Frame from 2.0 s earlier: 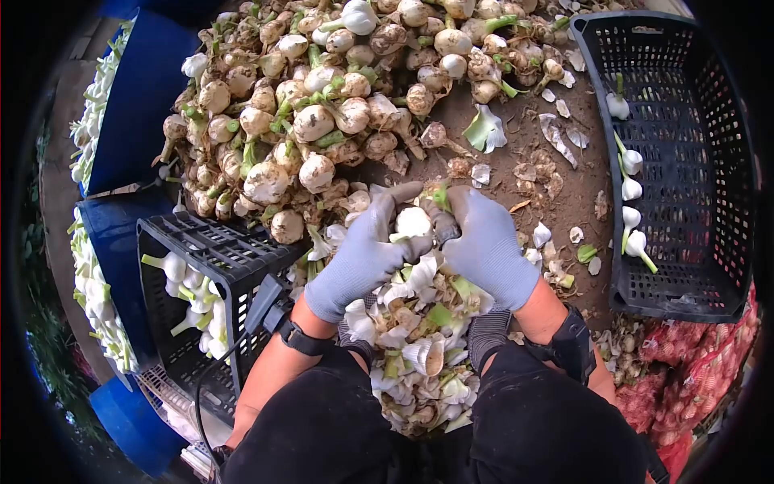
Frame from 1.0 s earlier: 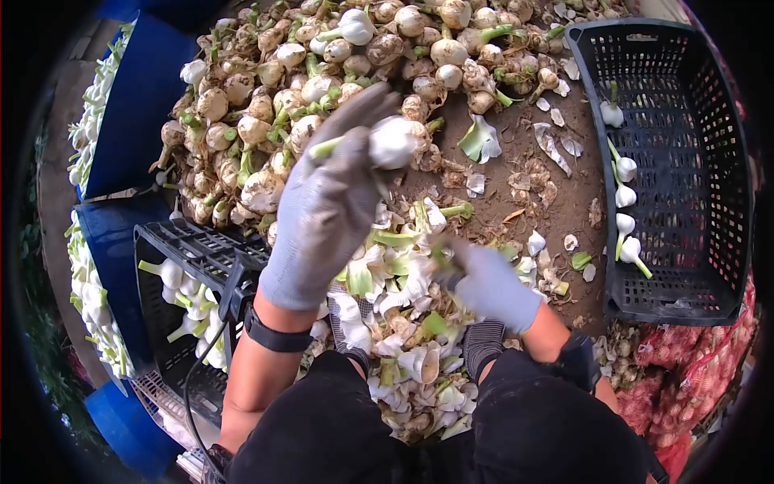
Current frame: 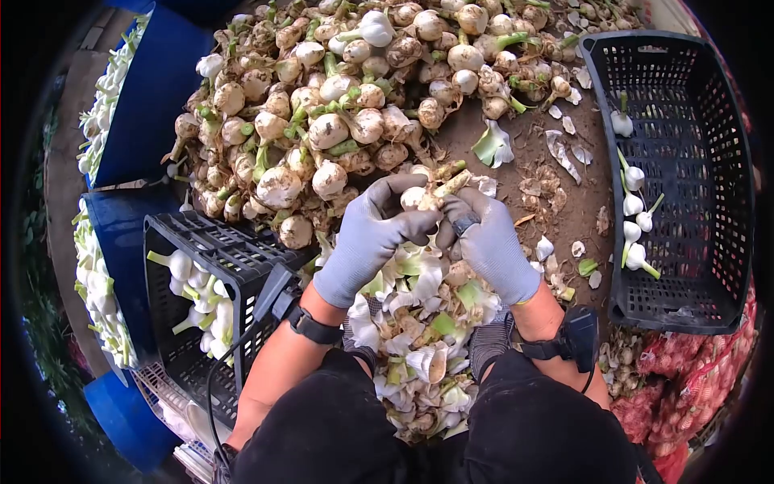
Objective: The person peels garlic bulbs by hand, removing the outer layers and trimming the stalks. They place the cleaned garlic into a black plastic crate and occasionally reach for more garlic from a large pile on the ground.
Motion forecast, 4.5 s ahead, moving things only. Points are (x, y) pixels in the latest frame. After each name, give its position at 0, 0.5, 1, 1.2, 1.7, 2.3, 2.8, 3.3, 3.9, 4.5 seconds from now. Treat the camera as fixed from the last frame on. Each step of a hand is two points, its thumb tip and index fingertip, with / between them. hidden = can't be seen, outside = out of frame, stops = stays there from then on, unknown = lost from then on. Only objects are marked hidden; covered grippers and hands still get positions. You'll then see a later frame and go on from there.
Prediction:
garlic bulb with green stalk: (417, 200) (429, 211) (424, 207) (428, 211) (421, 232) (675, 167) (632, 166) stops
garlic bulb with green stalk: hidden (426, 176) (426, 176) (426, 176) (426, 176) (436, 203) (444, 224) (413, 206) (416, 233) (696, 208)
small dark-handled knife: (462, 223) (467, 222) (463, 233) (465, 229) (461, 228) (427, 305) (469, 226) (456, 245) (454, 245) (432, 310)
left hand: (434, 219)/(419, 182) (443, 235)/(428, 178) (389, 181)/(437, 176) (432, 219)/(425, 179) (411, 207)/(422, 203) (472, 173)/(463, 122) (456, 245)/(451, 200) (382, 188)/(419, 174) (413, 211)/(421, 208) (465, 123)/(472, 98)
right hand: (445, 202)/(438, 211) (454, 221)/(439, 208) (454, 214)/(454, 200) (445, 219)/(440, 208) (469, 236)/(461, 215) (440, 298)/(420, 281) (456, 209)/(457, 228) (444, 225)/(446, 212) (457, 235)/(450, 222) (436, 290)/(415, 261)

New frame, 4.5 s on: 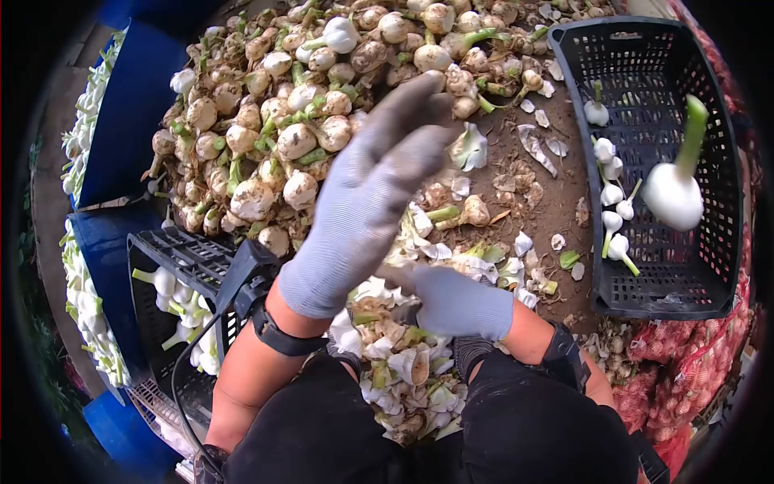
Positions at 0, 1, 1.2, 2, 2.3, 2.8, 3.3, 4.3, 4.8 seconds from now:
garlic bulb with green stalk: (672, 195) (613, 232) stops
garlic bulb with long stalk: (474, 212) (408, 225) (403, 218) (404, 221) (408, 228) (394, 226) (394, 216) (394, 237) (729, 206)
small dark-handled knife: (408, 313) (442, 240) (445, 237) (451, 199) (455, 237) (452, 232) (439, 249) (464, 218) (430, 163)
left hand: (413, 127)/(427, 99) (385, 213)/(409, 195) (384, 209)/(412, 193) (419, 255)/(417, 206) (417, 247)/(409, 207) (417, 241)/(398, 197) (407, 235)/(399, 189) (383, 216)/(405, 195) (331, 121)/(350, 76)
right hand: (410, 293)/(388, 266) (432, 223)/(435, 220) (431, 220)/(432, 220) (449, 188)/(448, 178) (431, 227)/(420, 207) (456, 209)/(443, 186) (439, 223)/(439, 206) (466, 206)/(460, 201) (427, 165)/(420, 148)

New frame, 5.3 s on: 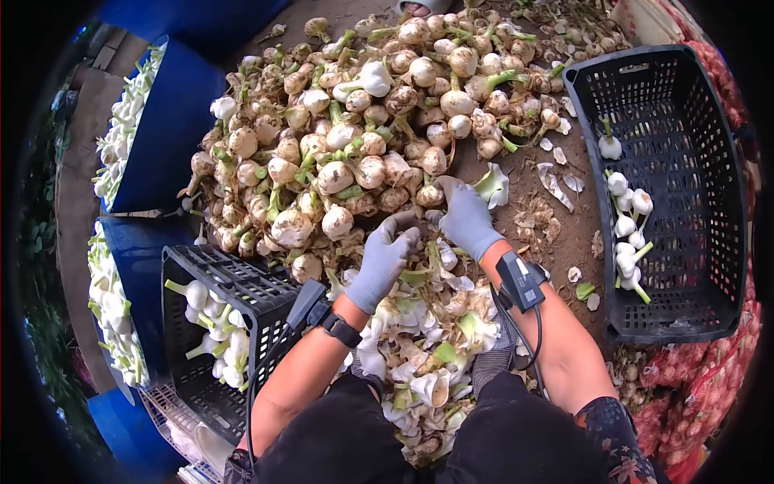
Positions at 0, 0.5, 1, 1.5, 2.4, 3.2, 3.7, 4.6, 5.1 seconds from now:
garlic bulb with green stalk: (429, 196) (426, 235) (420, 245) (418, 249) (413, 243) (419, 268) (430, 258) (640, 197) (614, 162)
small dark-handled knife: (463, 220) (470, 239) (458, 259) (454, 258) (455, 274) (450, 271) (458, 274) (501, 223) (523, 194)
left hand: (416, 228)/(413, 215) (442, 255)/(424, 215) (430, 265)/(418, 221) (425, 272)/(421, 228) (410, 260)/(407, 231) (426, 287)/(421, 253) (415, 259)/(422, 230) (493, 155)/(500, 130) (440, 228)/(428, 181)
right hand: (435, 205)/(440, 182) (450, 230)/(441, 238) (443, 252)/(429, 237) (438, 256)/(431, 240) (434, 269)/(436, 266) (437, 269)/(438, 251) (459, 246)/(466, 242) (466, 242)/(458, 240) (514, 191)/(501, 174)

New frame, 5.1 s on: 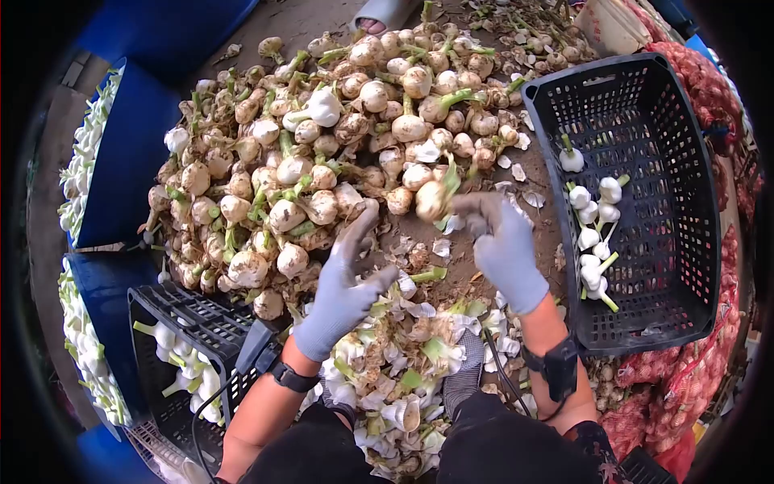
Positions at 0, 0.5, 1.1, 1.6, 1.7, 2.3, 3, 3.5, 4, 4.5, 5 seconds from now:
garlic bulb with thick stalk: (432, 200) (381, 288) (377, 285) (364, 281) (370, 288) (376, 283) (596, 219) (604, 246) stops
small garlic bulb with stalk: hidden (469, 184) (469, 184) (469, 184) (469, 184) (469, 184) hidden hidden (384, 300) (380, 298) (372, 295)
small dark-handled knife: (479, 225) (413, 303) (418, 312) (403, 320) (405, 326) (402, 302) hidden hidden (417, 301) (422, 307) (415, 310)
left hand: (393, 268)/(378, 219) (393, 320)/(371, 268) (339, 283)/(384, 268) (371, 301)/(360, 263) (387, 319)/(372, 280) (353, 284)/(362, 267) (420, 268)/(427, 207) (394, 272)/(386, 239) (393, 305)/(386, 276) (378, 309)/(381, 276) (356, 279)/(383, 260)
right hand: (470, 223)/(455, 205) (394, 291)/(390, 296) (405, 295)/(412, 287) (395, 315)/(381, 308) (391, 321)/(385, 307) (393, 291)/(400, 278) (423, 294)/(410, 281) (447, 211)/(443, 205) (395, 286)/(396, 307) (398, 289)/(392, 301) (399, 297)/(396, 275)

